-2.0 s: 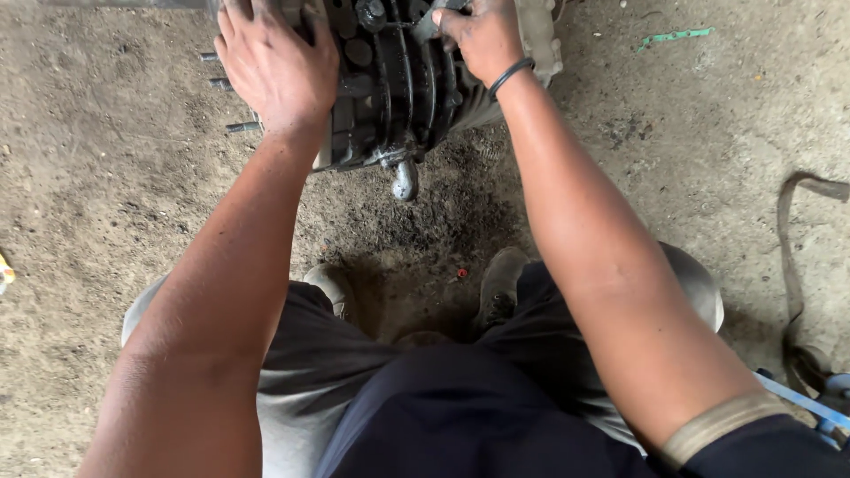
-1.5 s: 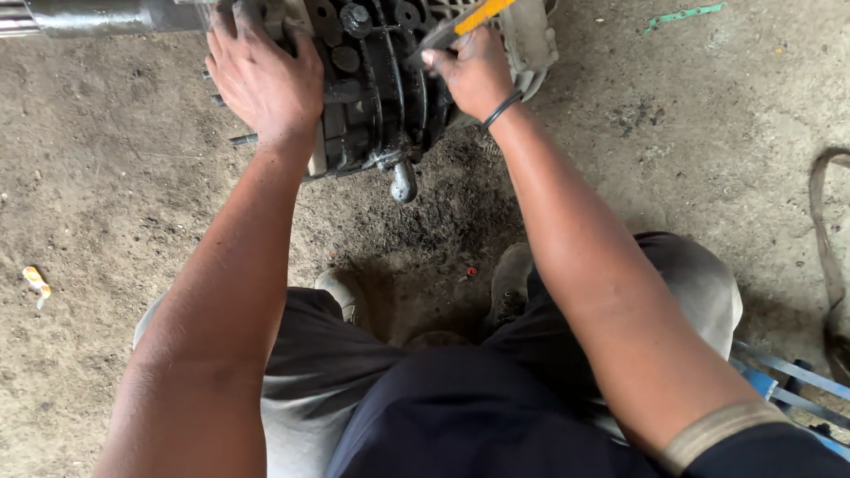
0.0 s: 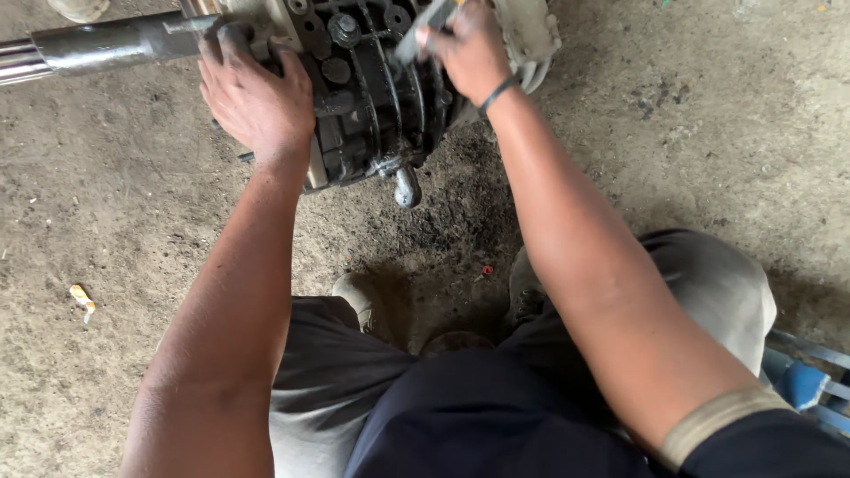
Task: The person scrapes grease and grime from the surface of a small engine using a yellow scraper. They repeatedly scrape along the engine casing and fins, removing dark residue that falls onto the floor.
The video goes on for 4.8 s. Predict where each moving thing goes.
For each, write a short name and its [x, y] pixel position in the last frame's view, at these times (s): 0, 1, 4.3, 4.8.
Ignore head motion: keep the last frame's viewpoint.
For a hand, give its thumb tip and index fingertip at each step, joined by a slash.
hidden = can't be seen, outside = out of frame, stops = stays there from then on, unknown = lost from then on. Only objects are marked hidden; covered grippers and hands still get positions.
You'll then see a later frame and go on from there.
yellow hacksaw blade scraper: [440, 13] [405, 28] [482, 101] [503, 88]
right hand: [422, 34]/[420, 36] [414, 21]/[411, 15] [428, 128]/[427, 127] [459, 141]/[464, 143]

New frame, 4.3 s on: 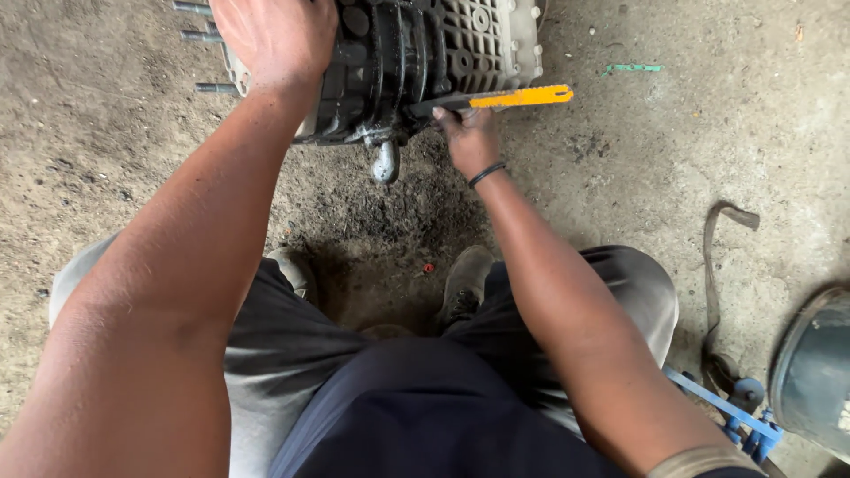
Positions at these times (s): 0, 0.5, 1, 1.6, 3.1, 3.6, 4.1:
yellow hacksaw blade scraper: [491, 100] [510, 94] [522, 92] [456, 125] [508, 103] [605, 98] [593, 107]
right hand: [434, 111]/[432, 110] [457, 133]/[460, 136] [462, 134]/[463, 139] [440, 177]/[444, 161] [450, 104]/[444, 91] [578, 73]/[575, 79] [585, 71]/[580, 63]

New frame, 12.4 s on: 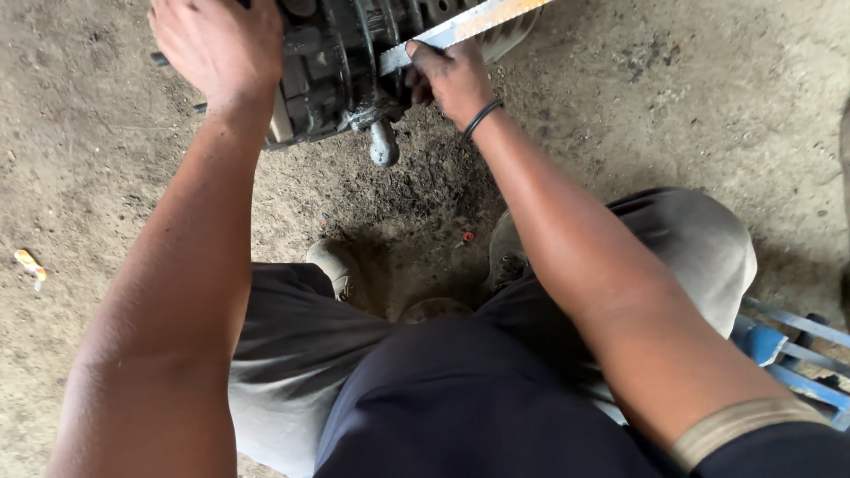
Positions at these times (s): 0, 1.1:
yellow hacksaw blade scraper: [475, 20] [416, 22]
right hand: [412, 50]/[409, 59] [403, 29]/[399, 41]

